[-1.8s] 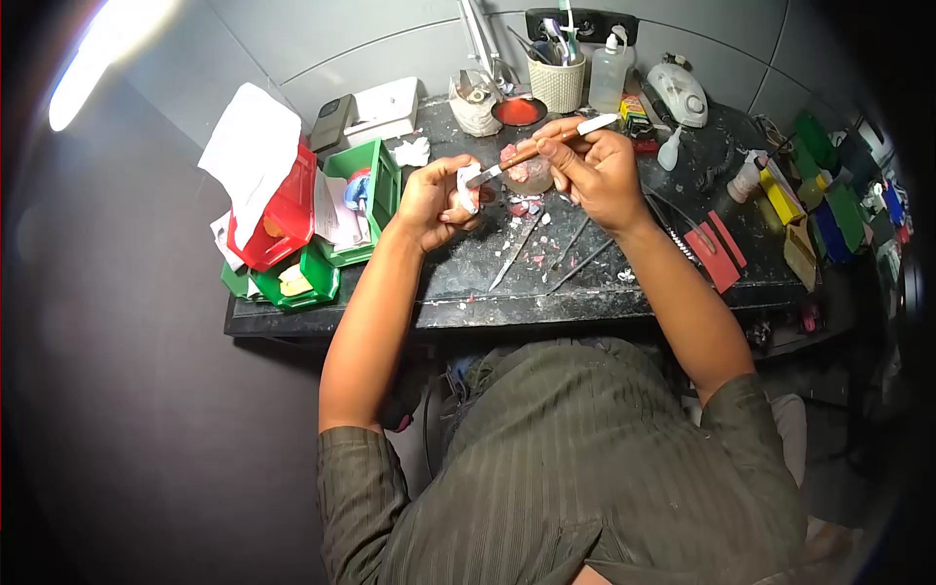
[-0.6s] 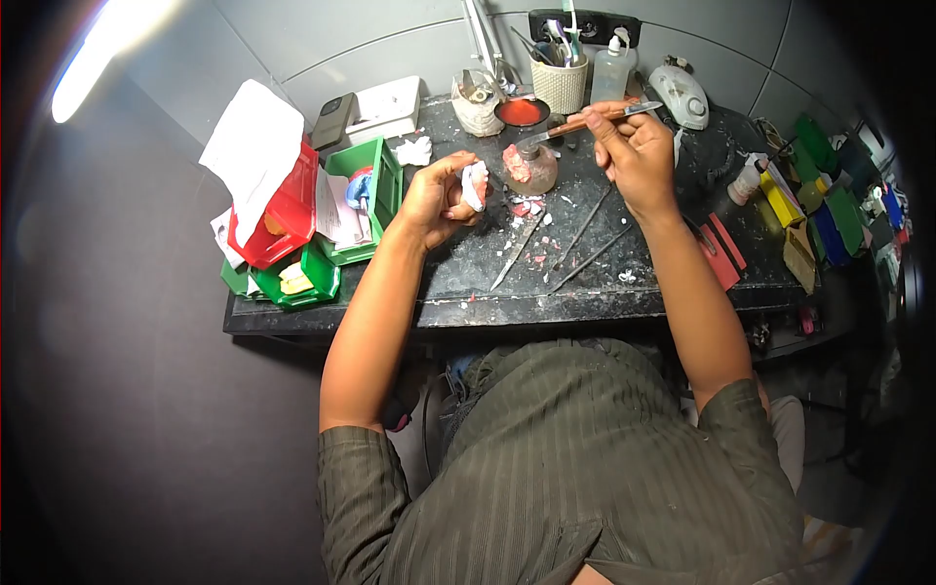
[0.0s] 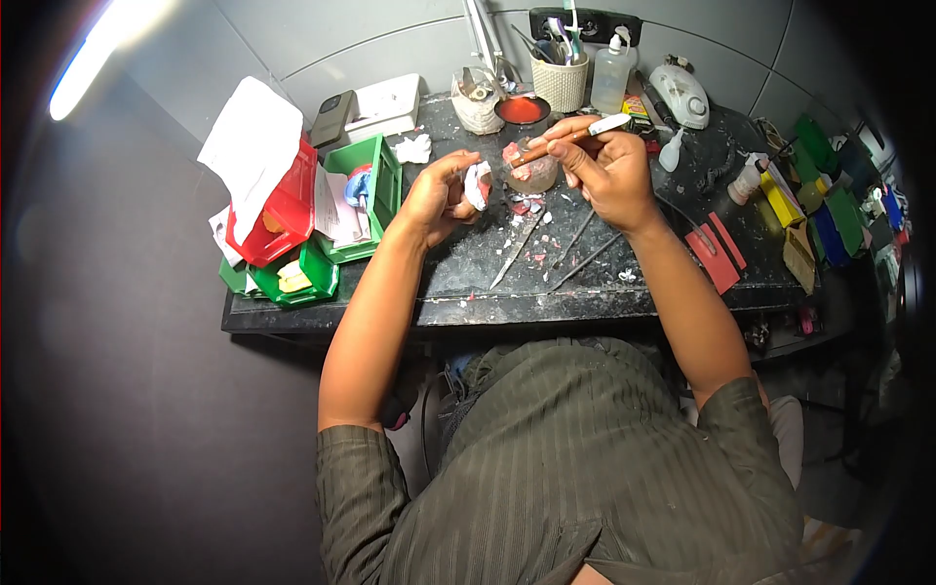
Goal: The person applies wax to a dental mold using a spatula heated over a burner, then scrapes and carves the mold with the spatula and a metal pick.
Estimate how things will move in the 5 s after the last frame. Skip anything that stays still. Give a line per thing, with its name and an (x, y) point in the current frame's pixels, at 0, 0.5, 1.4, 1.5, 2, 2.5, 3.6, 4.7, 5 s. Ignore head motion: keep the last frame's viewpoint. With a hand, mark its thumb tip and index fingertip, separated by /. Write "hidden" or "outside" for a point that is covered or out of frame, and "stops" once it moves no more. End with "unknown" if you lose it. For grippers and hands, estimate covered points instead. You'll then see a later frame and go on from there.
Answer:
wooden-handled wax spatula: (587, 123) (594, 119) (557, 141) (559, 140) (598, 116) (587, 129) (560, 152) stops
left hand: (470, 153)/(482, 176) (467, 154)/(484, 174) (481, 155)/(476, 169) (483, 156)/(476, 171) (473, 151)/(477, 161) (476, 154)/(485, 157) (477, 159)/(486, 171) stops

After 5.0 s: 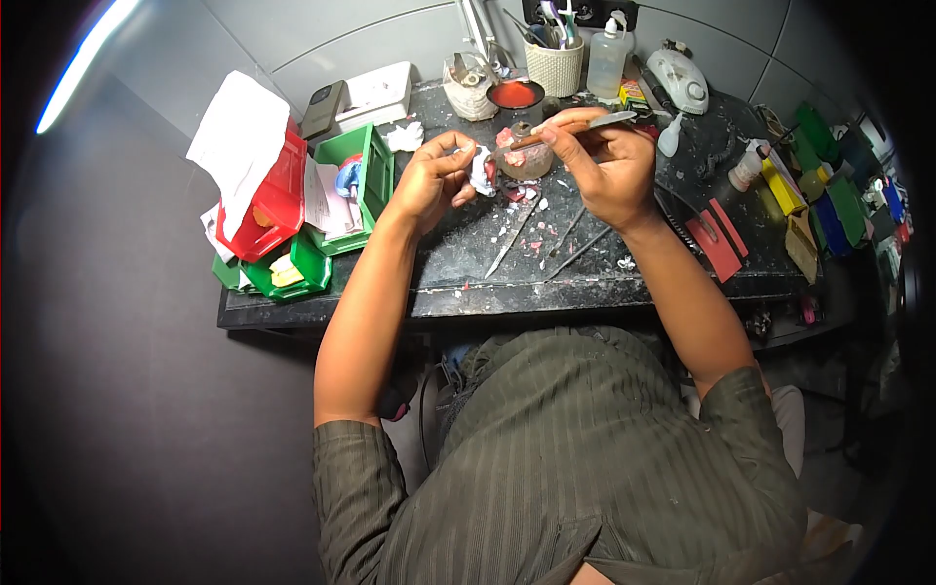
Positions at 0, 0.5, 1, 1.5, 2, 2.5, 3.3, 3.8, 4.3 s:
white dental mold with pink wax: (484, 171) (481, 170) (481, 167) (474, 169) (475, 169) (433, 150) (439, 158) (438, 151) (453, 139)
wooden-handled wax spatula: (556, 133) (556, 134) (575, 118) (558, 123) (559, 124) (596, 101) (596, 101) (595, 101) (540, 115)
left hand: (468, 143)/(478, 152) (464, 138)/(476, 149) (461, 137)/(476, 150) (455, 136)/(482, 147) (456, 137)/(482, 150) (423, 125)/(463, 150) (395, 119)/(456, 156) (380, 122)/(470, 142) (400, 127)/(475, 125)
right hand: (554, 133)/(544, 136) (555, 134)/(547, 136) (566, 118)/(561, 119) (554, 123)/(548, 120) (557, 122)/(550, 122) (594, 93)/(591, 93) (594, 93)/(592, 93) (595, 93)/(592, 94) (562, 113)/(563, 102)

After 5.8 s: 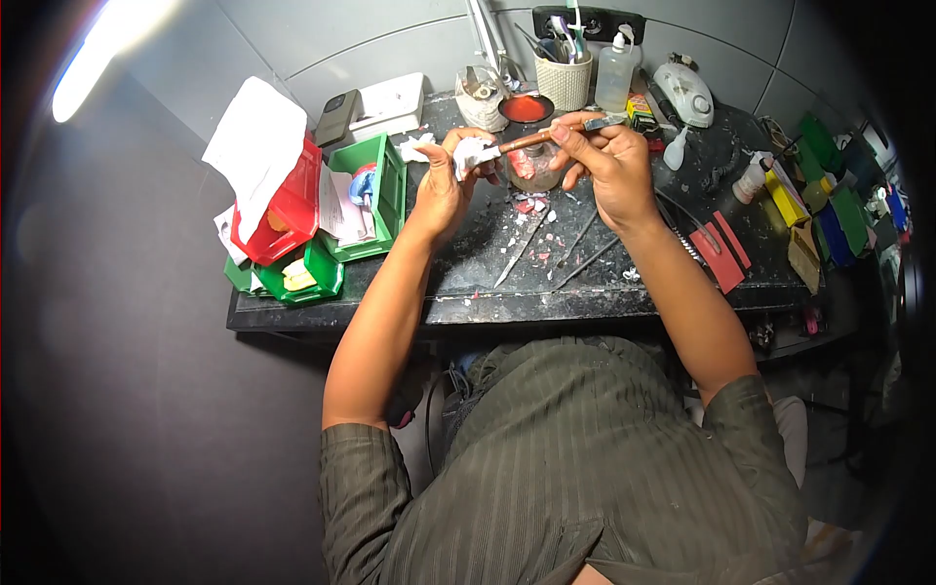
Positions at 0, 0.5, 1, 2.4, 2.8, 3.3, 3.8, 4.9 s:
white dental mold with pink wax: (474, 155) (471, 156) (463, 156) (487, 186) (488, 187) (489, 188) (490, 186) (483, 166)
wooden-handled wax spatula: (541, 137) (537, 139) (601, 117) (536, 148) (538, 146) (538, 146) (542, 142) (544, 140)
left hand: (418, 141)/(495, 142) (415, 140)/(494, 143) (389, 133)/(485, 144) (408, 131)/(511, 182) (410, 131)/(510, 185) (412, 132)/(513, 187) (412, 132)/(514, 183) (418, 135)/(505, 156)
right hand: (561, 130)/(554, 126) (559, 133)/(552, 127) (604, 108)/(605, 108) (551, 143)/(546, 134) (549, 139)/(546, 135) (550, 135)/(547, 135) stops

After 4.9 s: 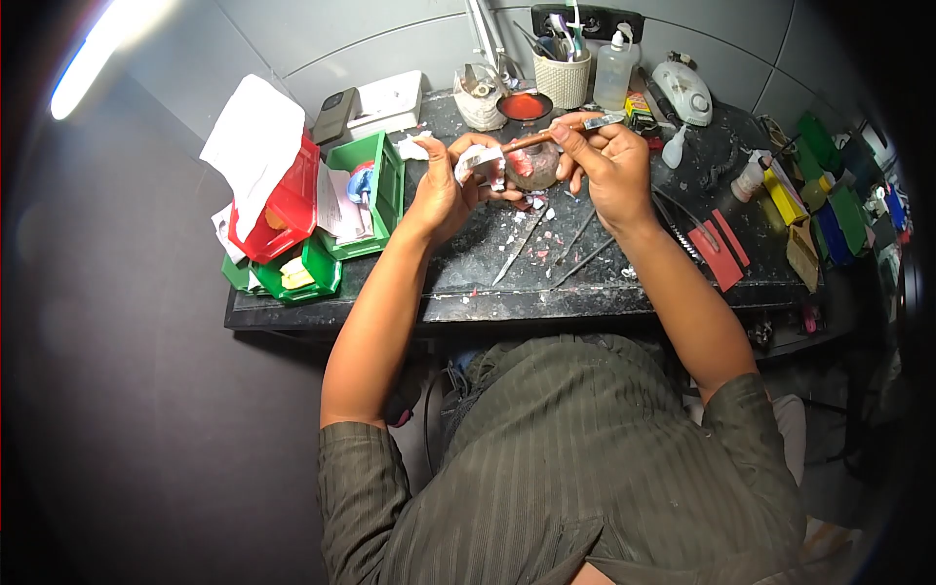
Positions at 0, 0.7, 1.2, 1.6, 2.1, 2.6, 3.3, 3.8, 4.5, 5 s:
white dental mold with pink wax: (481, 164) (481, 163) (483, 163) (480, 163) (479, 164) (451, 159) (464, 134) (457, 133) stops
wooden-handled wax spatula: (543, 137) (545, 140) (547, 140) (544, 141) (556, 132) (603, 117) (600, 115) (590, 132) (574, 195) (574, 195)
round wax-covered spirit burner: (534, 165) (534, 165) (534, 165) (534, 165) (534, 165) (534, 165) (534, 165) (534, 165) (534, 163) (508, 194)
left hand: (417, 132)/(504, 153) (417, 131)/(505, 153) (432, 139)/(504, 155) (428, 139)/(500, 154) (425, 138)/(497, 153) (383, 135)/(471, 147) (448, 149)/(460, 118) (427, 127)/(462, 122) (464, 159)/(442, 111) (453, 146)/(451, 106)
right hand: (556, 130)/(551, 129) (559, 131)/(554, 127) (563, 128)/(557, 128) (558, 131)/(553, 131) (568, 124)/(564, 123) (612, 103)/(613, 110) (606, 105)/(609, 111) (599, 107)/(600, 119) (539, 196)/(551, 146) (535, 214)/(547, 181)

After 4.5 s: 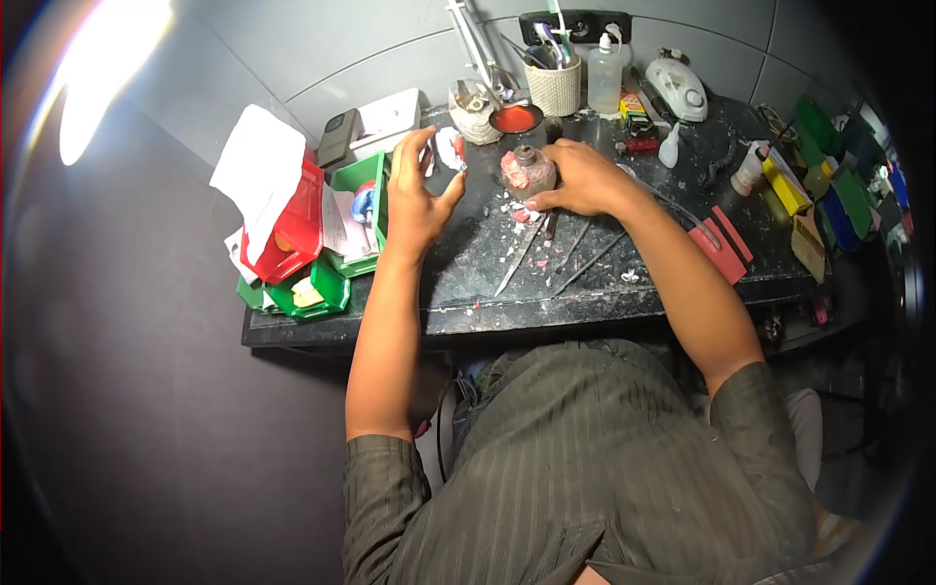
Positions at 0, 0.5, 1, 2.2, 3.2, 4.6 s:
white dental mold with pink wax: (449, 148) (449, 145) (473, 160) (410, 164) (436, 167) (430, 163)
round wax-covered spirit burner: (528, 174) (504, 207) stops
left hand: (460, 175)/(434, 130) (448, 164)/(440, 126) (457, 180)/(470, 143) (373, 158)/(407, 159) (419, 164)/(414, 155) (424, 170)/(433, 165)
right hand: (536, 206)/(546, 156) (532, 224)/(543, 191) (543, 213)/(561, 191) (549, 205)/(566, 188) (552, 204)/(569, 189) unknown

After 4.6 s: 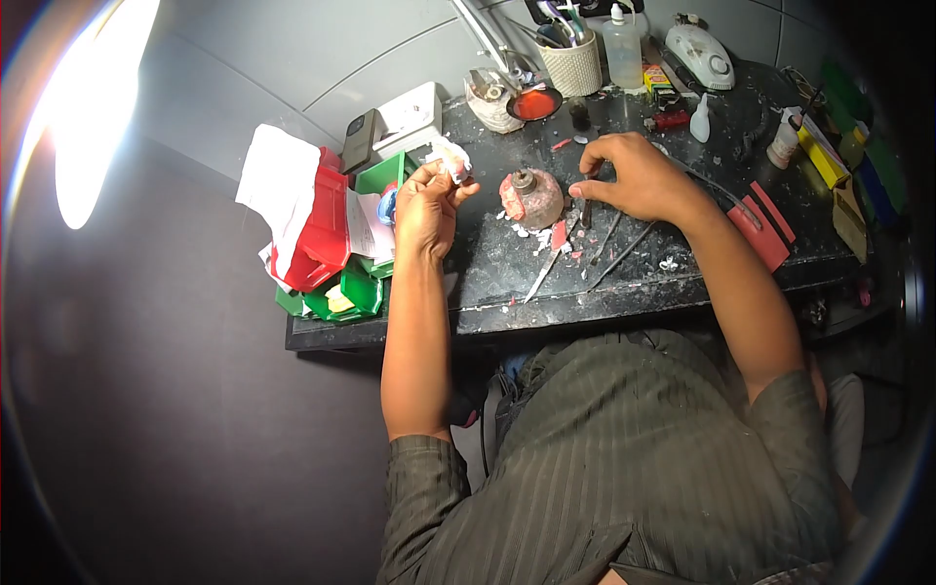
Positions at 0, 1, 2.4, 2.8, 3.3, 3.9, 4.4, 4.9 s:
white dental mold with pink wax: (450, 159) (490, 149) (476, 150) (482, 155) (410, 154) (416, 152) (425, 146) (418, 154)
wooden-handled wax spatula: (588, 190) (588, 190) (588, 190) (588, 190) (588, 190) (588, 190) (589, 194) (612, 163)
left hand: (446, 167)/(454, 161) (466, 156)/(468, 151) (453, 155)/(454, 159) (456, 156)/(457, 158) (410, 173)/(418, 154) (409, 172)/(416, 148) (414, 170)/(419, 144) (385, 164)/(417, 149)

